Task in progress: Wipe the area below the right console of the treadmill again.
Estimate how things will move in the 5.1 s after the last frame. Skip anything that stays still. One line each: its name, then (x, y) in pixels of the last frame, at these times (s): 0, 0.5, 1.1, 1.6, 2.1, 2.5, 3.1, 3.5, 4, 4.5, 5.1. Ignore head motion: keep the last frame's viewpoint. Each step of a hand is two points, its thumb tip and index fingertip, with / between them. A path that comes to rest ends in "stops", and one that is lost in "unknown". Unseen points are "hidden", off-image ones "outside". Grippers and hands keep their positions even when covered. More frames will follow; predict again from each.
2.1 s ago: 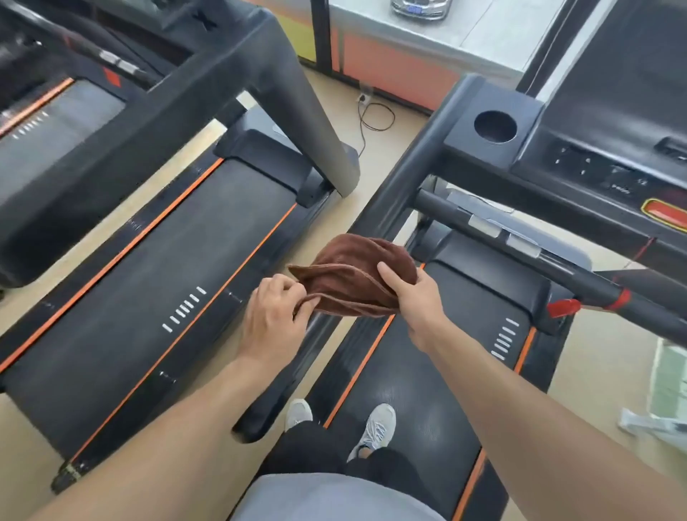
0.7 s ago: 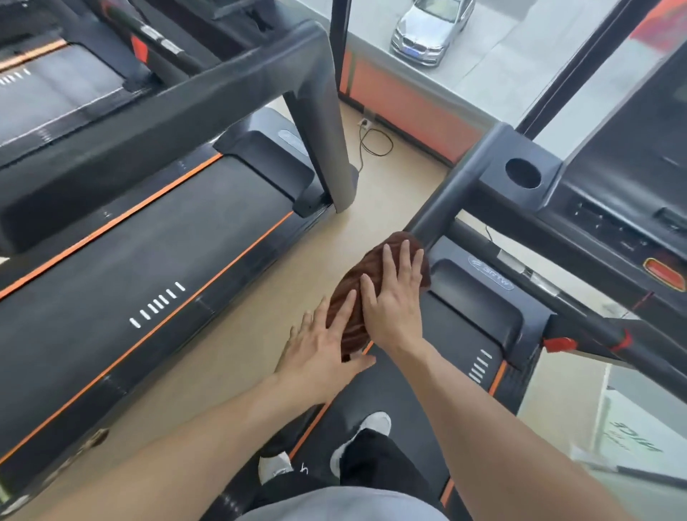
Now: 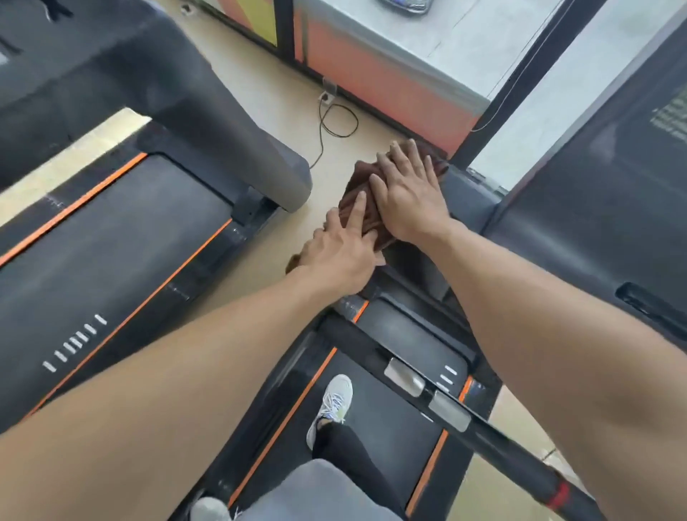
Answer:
brown cleaning cloth: (367, 201) (381, 179) outside outside (269, 320) (322, 215) (333, 220) (401, 213) (427, 237) (429, 239) (427, 253)
left hand: (374, 230)/(359, 190) (380, 197)/(371, 166) outside outside (264, 359)/(262, 310) (317, 246)/(318, 226) (319, 253)/(324, 226) (427, 250)/(411, 195) (371, 236)/(338, 203) (377, 223)/(351, 193) (377, 222)/(350, 195)
right hand: (375, 176)/(383, 152) (388, 158)/(395, 147) (116, 460)/(141, 482) outside (271, 305)/(275, 292) (333, 206)/(328, 216) (338, 217)/(331, 217) (433, 173)/(419, 157) (383, 245)/(419, 224) (413, 240)/(416, 232) (421, 232)/(431, 241)

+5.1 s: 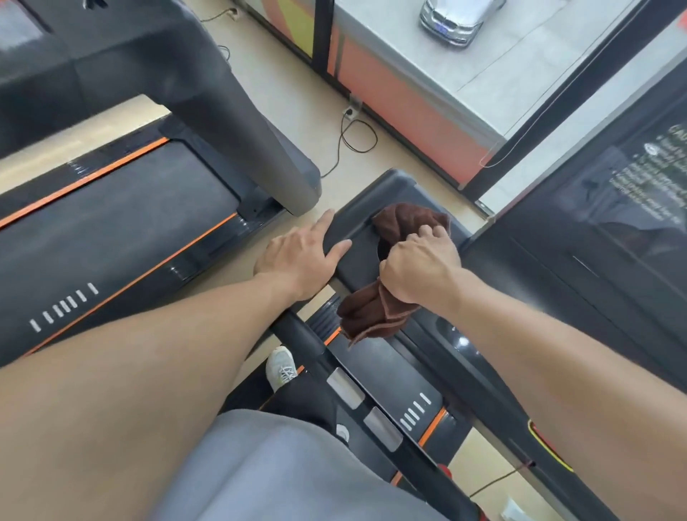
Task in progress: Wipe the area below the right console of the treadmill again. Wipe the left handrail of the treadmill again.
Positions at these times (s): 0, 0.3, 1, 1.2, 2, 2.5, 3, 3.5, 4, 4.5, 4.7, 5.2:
brown cleaning cloth: (392, 274) (391, 273) (389, 256) (400, 241) (392, 181) (402, 201) (313, 344) (311, 382) (302, 353) (291, 367) (311, 365) (396, 448)
left hand: (346, 236)/(329, 207) (345, 237)/(328, 208) (344, 235)/(330, 208) (342, 233)/(330, 207) (342, 236)/(330, 209) (328, 228)/(328, 196) (310, 370)/(290, 298) (281, 414)/(273, 372) (273, 439)/(271, 406) (272, 424)/(272, 356) (299, 421)/(292, 354) (366, 485)/(385, 479)
right hand: (387, 253)/(399, 263) (389, 260)/(396, 276) (360, 250)/(390, 211) (382, 224)/(386, 209) (393, 163)/(407, 162) (377, 219)/(373, 194) (358, 323)/(336, 303) (367, 362)/(365, 358) (273, 384)/(312, 329) (280, 371)/(307, 327) (308, 390)/(327, 352) (392, 480)/(406, 438)

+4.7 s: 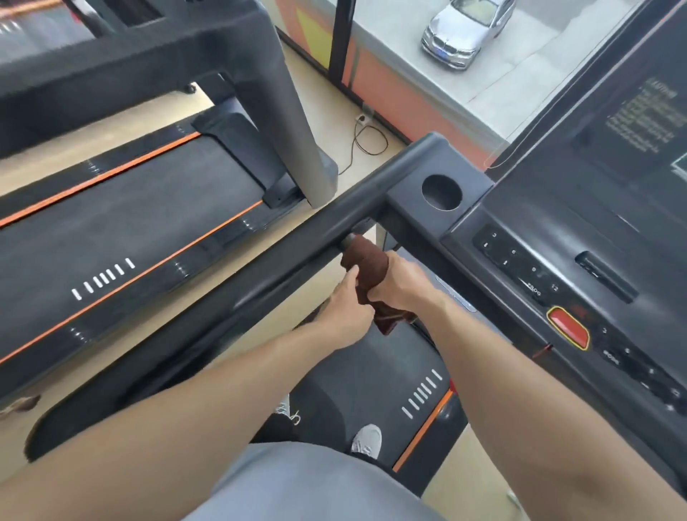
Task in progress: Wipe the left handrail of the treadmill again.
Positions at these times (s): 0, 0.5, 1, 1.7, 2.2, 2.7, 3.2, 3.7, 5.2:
brown cleaning cloth: (370, 274) (438, 343) (349, 261) (435, 346) (348, 259) (436, 350) (440, 363) (504, 373) (572, 487)
left hand: (365, 310)/(355, 265) (417, 364)/(434, 358) (330, 297)/(341, 280) (394, 311)/(416, 286) (315, 299)/(332, 273) (424, 314)/(436, 294) (484, 333)/(438, 317) (509, 377)/(513, 367) (484, 424)/(519, 369)
right hand: (367, 295)/(380, 270) (437, 364)/(445, 339) (336, 258)/(361, 246) (440, 360)/(454, 340) (345, 268)/(366, 244) (450, 371)/(461, 344) (446, 387)/(482, 352) (523, 391)/(518, 379) (579, 514)/(585, 481)

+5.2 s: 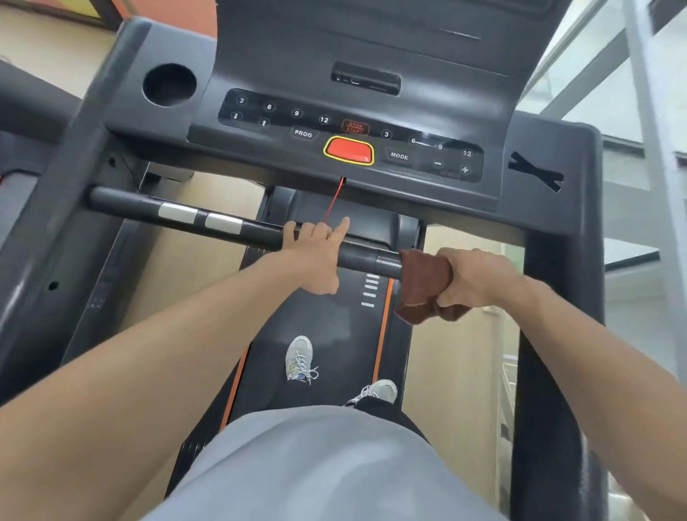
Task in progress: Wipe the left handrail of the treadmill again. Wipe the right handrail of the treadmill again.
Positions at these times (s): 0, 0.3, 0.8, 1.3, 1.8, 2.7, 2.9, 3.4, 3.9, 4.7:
brown cleaning cloth: (426, 285) (358, 264) (476, 289) (358, 264) (495, 300) outside outside (575, 500) (582, 311) (582, 481)
left hand: (333, 283)/(343, 217) (320, 277)/(341, 210) (342, 292)/(343, 219) (336, 253)/(332, 213) (472, 335)/(471, 296) outside outside (547, 508)/(566, 482) (574, 323)/(563, 324) (568, 520)/(553, 514)
right hand: (435, 302)/(436, 273) (352, 281)/(363, 248) (476, 310)/(488, 284) (367, 284)/(371, 250) (513, 321)/(515, 300) outside outside (531, 496)/(630, 502) (540, 326)/(613, 292) (530, 511)/(609, 469)

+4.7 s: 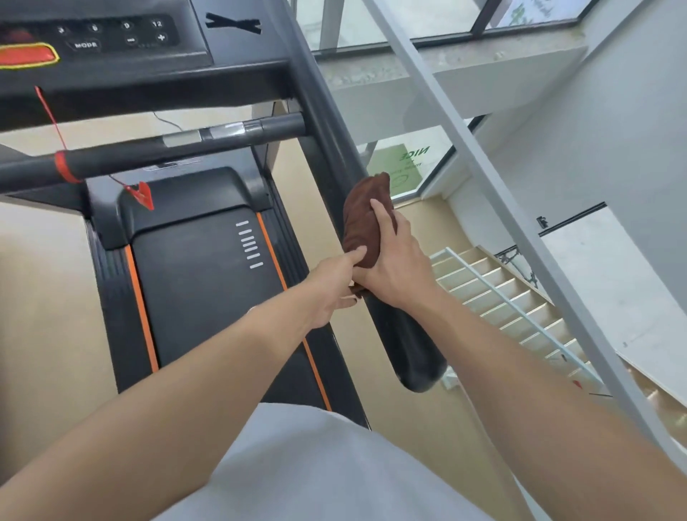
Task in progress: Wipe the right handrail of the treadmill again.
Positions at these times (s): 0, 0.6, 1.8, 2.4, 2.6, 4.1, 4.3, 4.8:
brown cleaning cloth: (365, 220) (404, 305) outside (235, 25) (244, 2) (313, 118) (304, 94) (335, 128)
left hand: (366, 249)/(370, 261) (400, 337)/(401, 324) outside outside outside (292, 44)/(290, 18) (287, 49)/(287, 24) (326, 134)/(324, 114)
right hand: (349, 267)/(376, 201) (384, 346)/(417, 288) outside (220, 25)/(232, 11) outside (291, 119)/(338, 108) (284, 107)/(322, 66) (317, 152)/(349, 116)

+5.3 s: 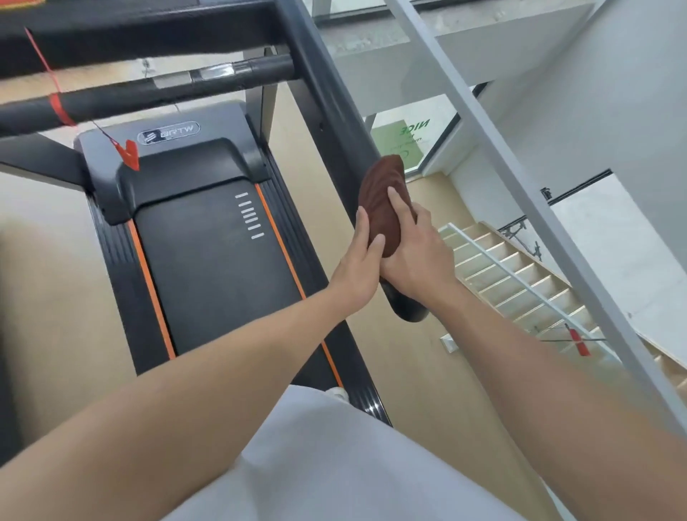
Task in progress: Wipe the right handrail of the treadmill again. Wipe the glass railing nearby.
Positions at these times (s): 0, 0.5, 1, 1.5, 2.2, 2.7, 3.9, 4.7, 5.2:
brown cleaning cloth: (382, 202) (411, 269) (448, 309) (504, 307) (471, 242) (410, 228) (450, 188) (399, 55) (363, 23)
left hand: (381, 232)/(363, 202) (395, 315)/(387, 276) (468, 341)/(480, 330) (506, 262)/(478, 283) (470, 219)/(480, 225) (408, 206)/(402, 208) (432, 188)/(425, 180) (384, 59)/(370, 58) (353, 0)/(355, 7)
right hand: (371, 246)/(391, 189) (391, 319)/(419, 270) (425, 343)/(433, 329) (489, 332)/(519, 275) (469, 252)/(466, 233) (406, 228)/(405, 218) (445, 164)/(442, 168) (406, 22)/(402, 24) (362, 6)/(361, 12)

